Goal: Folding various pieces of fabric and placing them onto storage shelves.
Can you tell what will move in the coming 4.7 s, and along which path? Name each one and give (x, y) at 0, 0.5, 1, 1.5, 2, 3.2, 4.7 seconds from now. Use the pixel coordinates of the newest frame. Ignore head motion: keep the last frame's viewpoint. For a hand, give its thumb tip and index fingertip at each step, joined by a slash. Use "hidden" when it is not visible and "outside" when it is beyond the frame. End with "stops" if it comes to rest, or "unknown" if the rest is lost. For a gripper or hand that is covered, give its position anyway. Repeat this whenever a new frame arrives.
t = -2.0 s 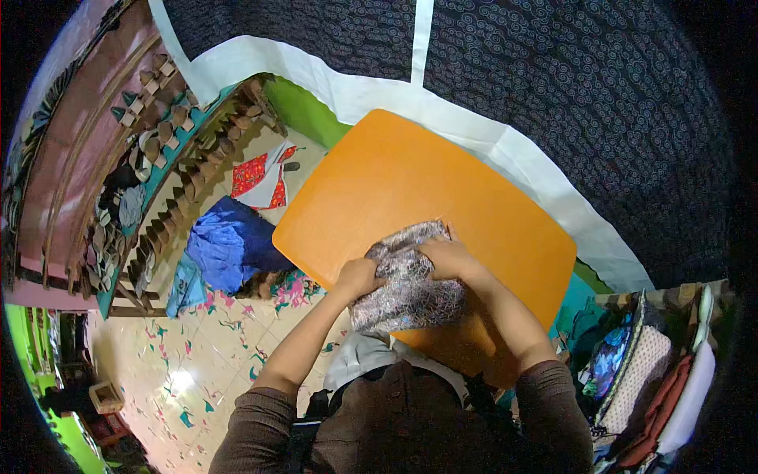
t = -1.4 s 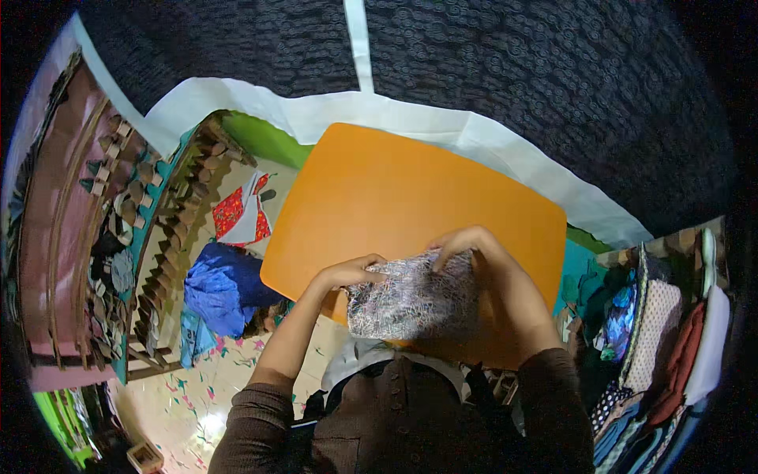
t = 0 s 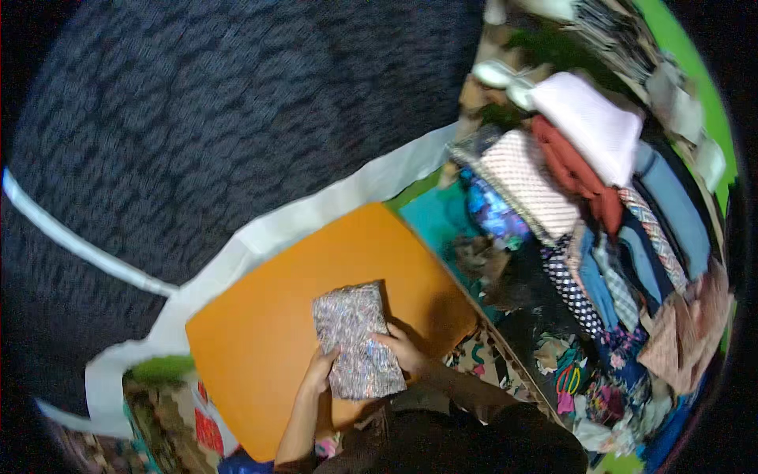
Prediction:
multicolored speckled fabric: (356, 340) (482, 222) (575, 144) (578, 126) (590, 124) (590, 110) (590, 110)
blue satin fabric: (243, 465) (243, 465) (243, 465) (243, 465) (243, 465) (243, 465) outside
left hand: (343, 345)/(344, 336) (456, 219)/(445, 198) (560, 76)/(565, 95) (586, 73)/(573, 74) (591, 82)/(564, 75) (508, 210)/(510, 168) outside
right hand: (376, 336)/(372, 326) (518, 228)/(503, 212) (610, 126)/(597, 118) (619, 114)/(622, 125) (624, 118)/(625, 128) (518, 202)/(533, 166) outside

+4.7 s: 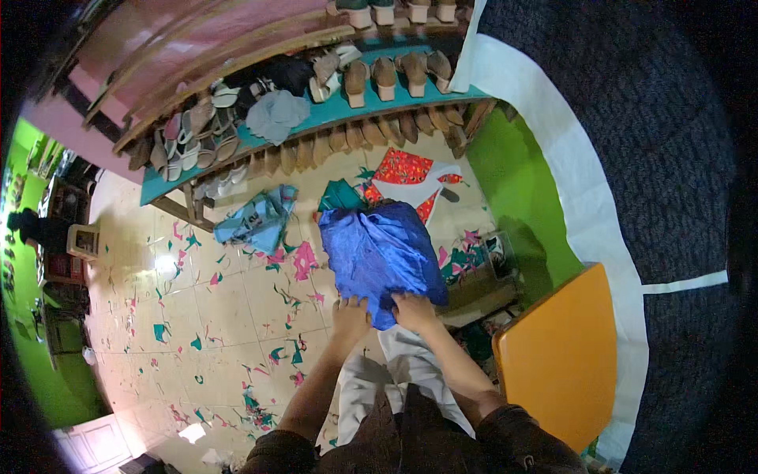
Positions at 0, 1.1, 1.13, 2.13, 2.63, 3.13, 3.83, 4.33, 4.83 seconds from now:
blue satin fabric: (380, 258) (394, 224) (399, 232) outside outside outside outside outside outside
left hand: (369, 319)/(364, 302) (405, 319)/(426, 306) (402, 319)/(422, 307) (428, 446)/(433, 445) (432, 449)/(442, 448) (485, 456)/(498, 443) (538, 443)/(551, 431) (534, 467)/(551, 466) outside/(542, 468)
right hand: (393, 312)/(395, 295) (445, 326)/(444, 311) (448, 334)/(448, 319) outside outside outside outside outside outside

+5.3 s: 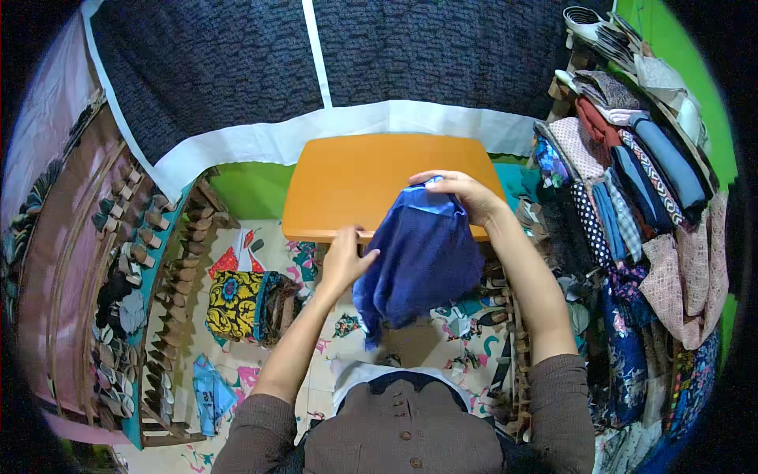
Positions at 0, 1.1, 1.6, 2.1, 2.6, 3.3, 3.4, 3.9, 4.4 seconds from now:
blue satin fabric: (418, 257) (410, 219) (399, 242) (421, 270) (397, 250) (388, 198) (388, 179) (370, 98) (386, 185)
left hand: (380, 255)/(368, 237) (318, 223)/(320, 220) (363, 241)/(358, 244) (330, 251)/(337, 253) (259, 198)/(267, 198) (313, 129)/(316, 125) (329, 110)/(332, 106) (288, 55)/(293, 51) (296, 231)/(301, 234)
right hand: (431, 182)/(412, 181) (474, 154)/(463, 143) (427, 195)/(419, 197) (496, 205)/(490, 190) (541, 184)/(539, 172) (457, 152)/(457, 113) (446, 133)/(448, 96) (485, 60)/(497, 51) (490, 211)/(485, 209)

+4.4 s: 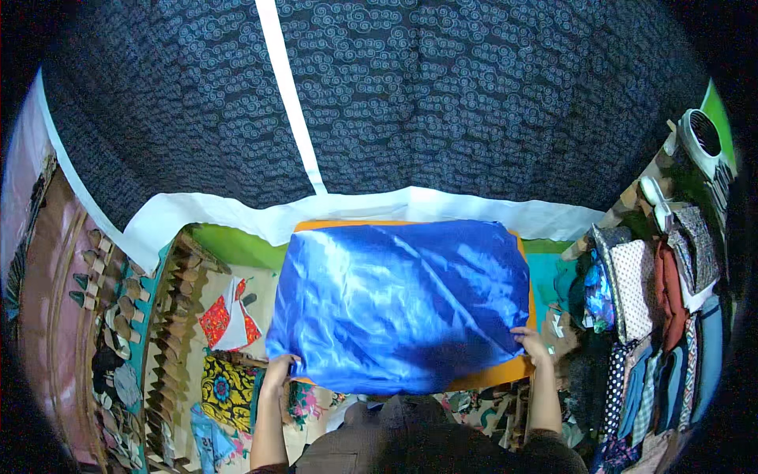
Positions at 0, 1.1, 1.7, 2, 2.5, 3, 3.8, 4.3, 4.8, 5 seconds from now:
blue satin fabric: (400, 305) (402, 310) (398, 313) (406, 343) (422, 388) (441, 423) outside outside outside outside
left hand: (289, 356)/(296, 357) (366, 266)/(360, 248) (369, 273)/(367, 271) (364, 333)/(366, 326) (364, 419)/(367, 414) (318, 419)/(314, 413) outside outside outside/(354, 464) (299, 465)/(308, 452)
right hand: (517, 338)/(513, 331) (414, 311)/(424, 294) (400, 294)/(404, 271) (406, 317)/(401, 313) (505, 363)/(500, 350) (561, 382)/(561, 369) (411, 464)/(406, 454) outside outside (494, 447)/(489, 437)

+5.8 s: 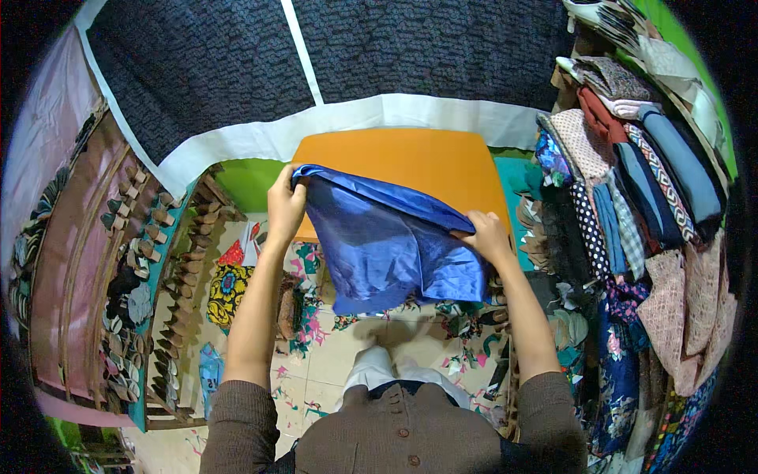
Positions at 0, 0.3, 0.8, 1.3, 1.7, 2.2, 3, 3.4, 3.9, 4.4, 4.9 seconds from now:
blue satin fabric: (391, 243) (385, 216) (384, 164) (373, 161) (390, 183) (385, 187) (386, 190) (386, 193) (398, 186) (403, 184) (400, 191)
left hand: (302, 177)/(304, 167) (277, 151)/(276, 148) (290, 120)/(290, 120) (285, 116)/(277, 116) (339, 172)/(329, 158) (328, 184)/(320, 172) (361, 208)/(360, 192) (369, 176)/(370, 165) (436, 180)/(442, 171) (467, 183)/(469, 176) (487, 219)/(480, 201)
right hand: (458, 233)/(466, 217) (489, 208)/(488, 197) (494, 115)/(493, 105) (454, 129)/(455, 131) (475, 144)/(475, 149) (483, 152)/(488, 143) (421, 204)/(428, 189) (433, 233)/(451, 238) (491, 224)/(507, 229) (491, 181)/(494, 166) (501, 211)/(500, 200)

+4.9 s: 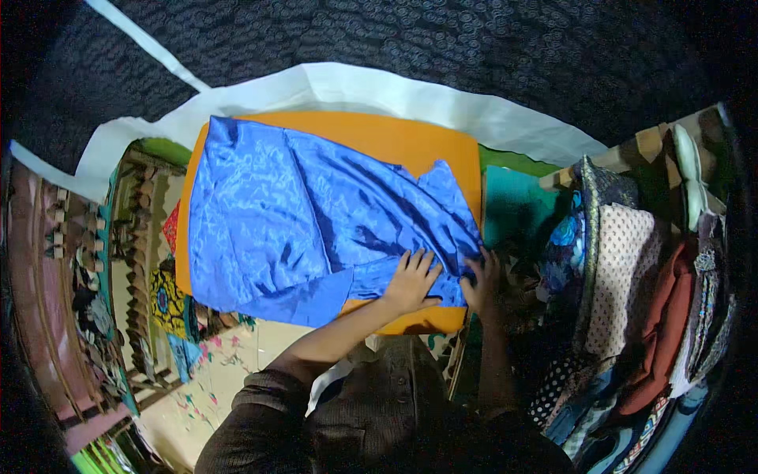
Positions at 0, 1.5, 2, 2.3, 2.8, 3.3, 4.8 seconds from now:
blue satin fabric: (326, 225) (242, 226) (251, 218) (257, 215) (266, 211) (250, 221) (236, 252)
left hand: (439, 293)/(438, 263) (242, 254)/(237, 240) (241, 258)/(231, 237) (246, 248)/(236, 226) (250, 219)/(241, 196) (222, 262)/(211, 245) (213, 301)/(220, 294)
right hand: (466, 276)/(469, 260) (223, 220)/(228, 198) (264, 243)/(260, 220) (287, 227)/(291, 200) (293, 211)/(299, 184) (302, 230)/(305, 210) (286, 312)/(283, 310)

